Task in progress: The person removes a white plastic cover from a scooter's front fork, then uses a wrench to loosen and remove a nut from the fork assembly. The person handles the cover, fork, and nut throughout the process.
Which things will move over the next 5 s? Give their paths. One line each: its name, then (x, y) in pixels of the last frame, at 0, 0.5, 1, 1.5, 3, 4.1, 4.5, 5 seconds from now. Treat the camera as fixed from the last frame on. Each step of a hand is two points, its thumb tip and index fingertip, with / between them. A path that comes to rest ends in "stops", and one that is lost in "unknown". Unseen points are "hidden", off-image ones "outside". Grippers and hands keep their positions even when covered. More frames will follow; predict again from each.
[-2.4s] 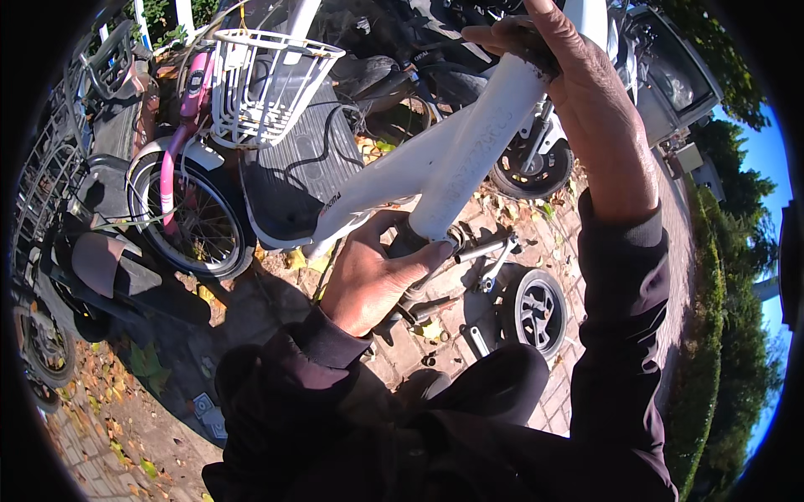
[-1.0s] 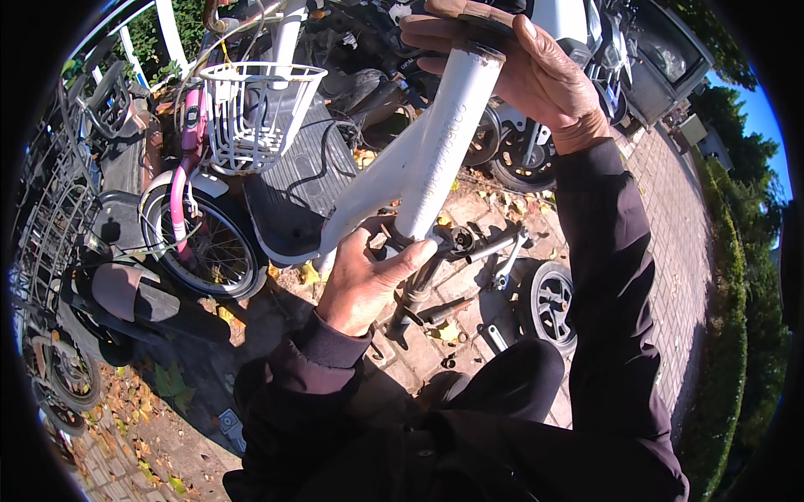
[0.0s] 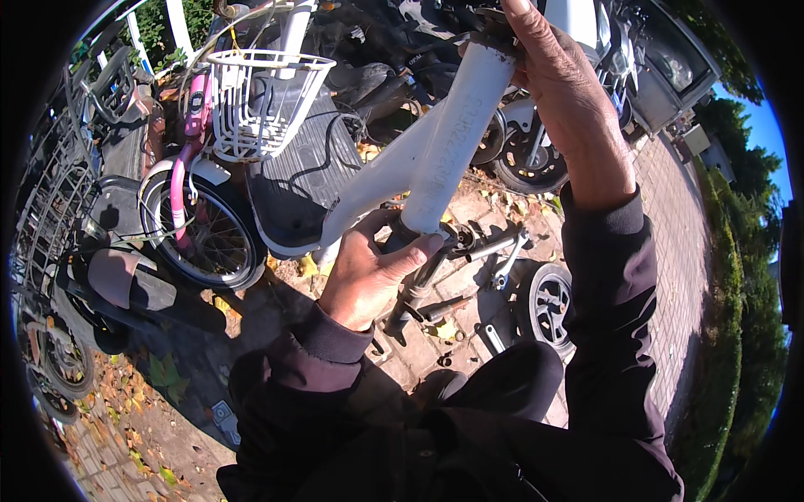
dark round headset nut: (495, 28) (495, 32) (490, 36) (489, 34) (495, 28) (460, 25) (470, 29) (478, 35)
black scooter front fork: (421, 251) (422, 252) (419, 250) (419, 250) (416, 249) (410, 240) (409, 239) (418, 240)
left hand: (432, 245)/(415, 215) (439, 250)/(425, 224) (438, 250)/(422, 223) (438, 249)/(419, 232) (431, 243)/(410, 218) (395, 232)/(384, 215) (398, 234)/(367, 214) (413, 238)/(391, 217)
right hand: outside/(485, 11) (519, 7)/(496, 25) (515, 7)/(506, 31) (502, 6)/(477, 23) (525, 22)/(460, 24) (447, 20)/(460, 37) (496, 7)/(454, 20) (494, 19)/(449, 26)

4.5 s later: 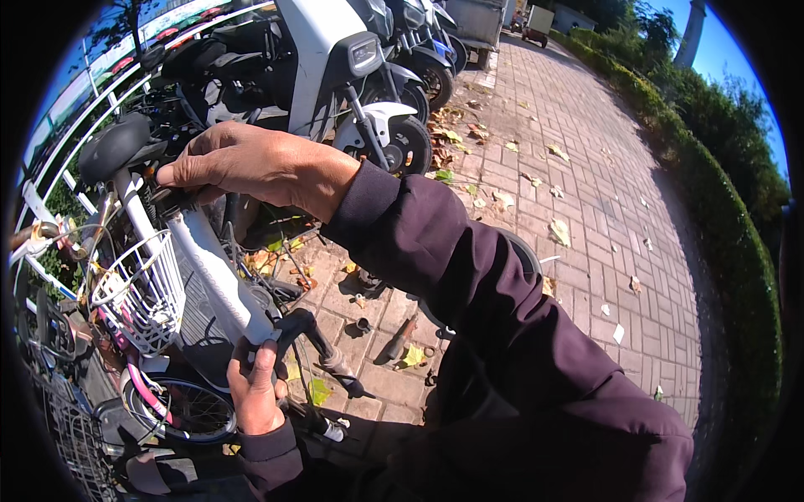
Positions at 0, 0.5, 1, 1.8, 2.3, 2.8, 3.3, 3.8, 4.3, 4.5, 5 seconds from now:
left hand: (266, 345)/(253, 335) (268, 346)/(262, 331) (276, 342)/(269, 322) (270, 346)/(260, 332) (268, 345)/(258, 331) (268, 345)/(260, 330) (266, 347)/(255, 332) (267, 345)/(258, 333) (258, 346)/(248, 336) (261, 351)/(250, 331) (265, 346)/(252, 331)
right hand: (158, 177)/(168, 187) (155, 201)/(168, 196) (171, 175)/(175, 175) (151, 181)/(162, 198) (159, 184)/(172, 189) (164, 184)/(165, 187) (158, 196)/(174, 192) (157, 194)/(167, 189) (154, 189)/(179, 197) (152, 205)/(163, 197) (144, 214)/(202, 180)

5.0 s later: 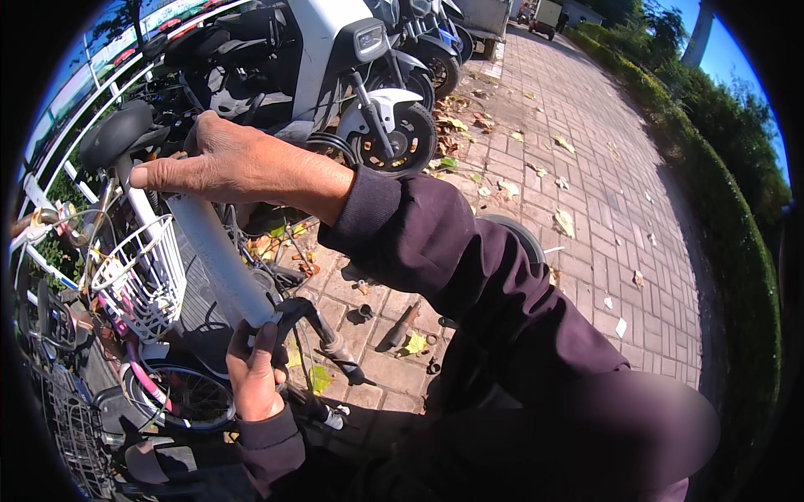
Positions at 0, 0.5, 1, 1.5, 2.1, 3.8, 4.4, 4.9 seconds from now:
dark round headset nut: (168, 183) (185, 161) (188, 157) (176, 180) (175, 179) (180, 171) (162, 183) (176, 166)
left hand: (265, 330)/(253, 315) (271, 328)/(263, 311) (283, 328)/(275, 308) (264, 329)/(254, 316) (264, 326)/(257, 323) (278, 327)/(269, 320) (282, 325)/(274, 310) (273, 322)/(266, 300)
right hand: (144, 192)/(204, 160) (167, 140)/(183, 143) (174, 116)/(183, 124) (151, 171)/(168, 179) (142, 182)/(157, 190) (141, 148)/(149, 189) (137, 137)/(136, 195) (166, 101)/(154, 187)

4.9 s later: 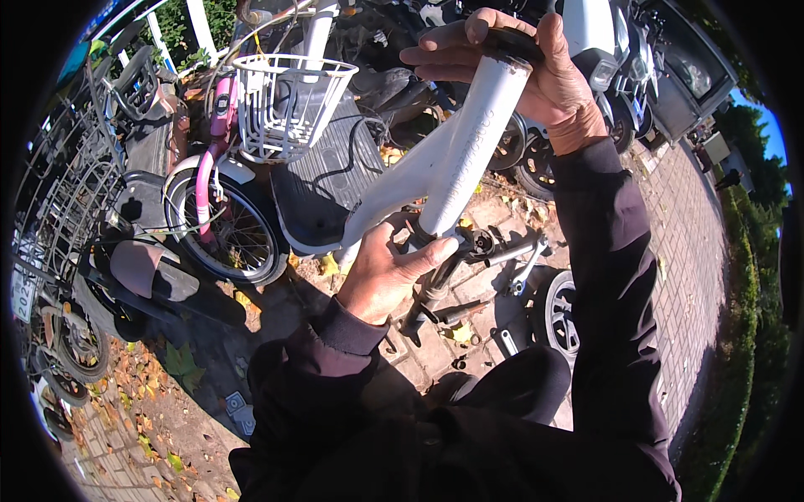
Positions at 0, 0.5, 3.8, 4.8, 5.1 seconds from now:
right hand: outside/(473, 33) outside/(483, 35) outside/(467, 6) outside/(462, 28) outside/(452, 21)

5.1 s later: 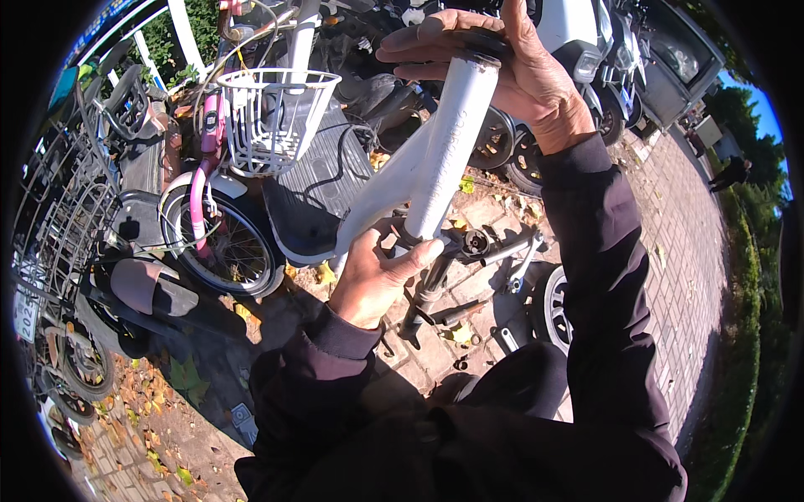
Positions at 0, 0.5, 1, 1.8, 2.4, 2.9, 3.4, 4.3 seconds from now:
right hand: outside/(420, 26) (533, 22)/(423, 32) outside/(425, 23) (476, 46)/(457, 48) outside/(418, 37) (519, 40)/(458, 42) (482, 31)/(451, 47) (519, 35)/(451, 31)

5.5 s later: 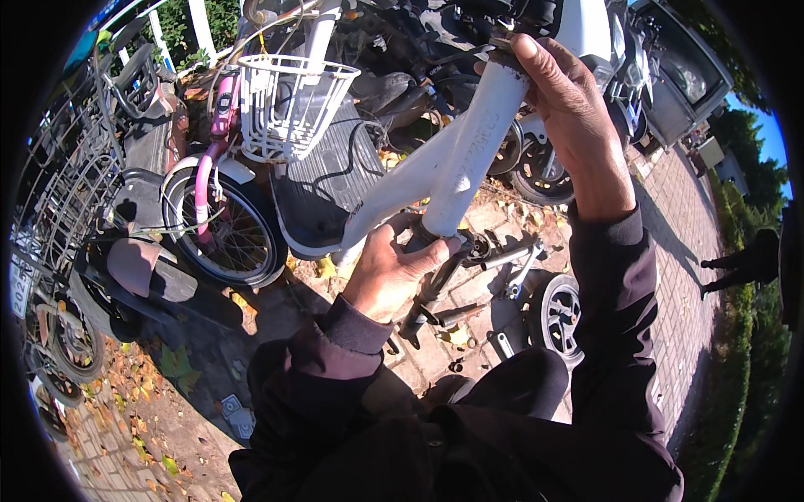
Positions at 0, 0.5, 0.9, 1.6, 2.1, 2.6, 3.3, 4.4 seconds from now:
right hand: (526, 50)/(494, 47) (513, 52)/(503, 55) (553, 48)/(494, 39) (549, 33)/(499, 46) (574, 34)/(492, 40) (558, 45)/(504, 40) (551, 59)/(498, 20) (523, 53)/(524, 52)

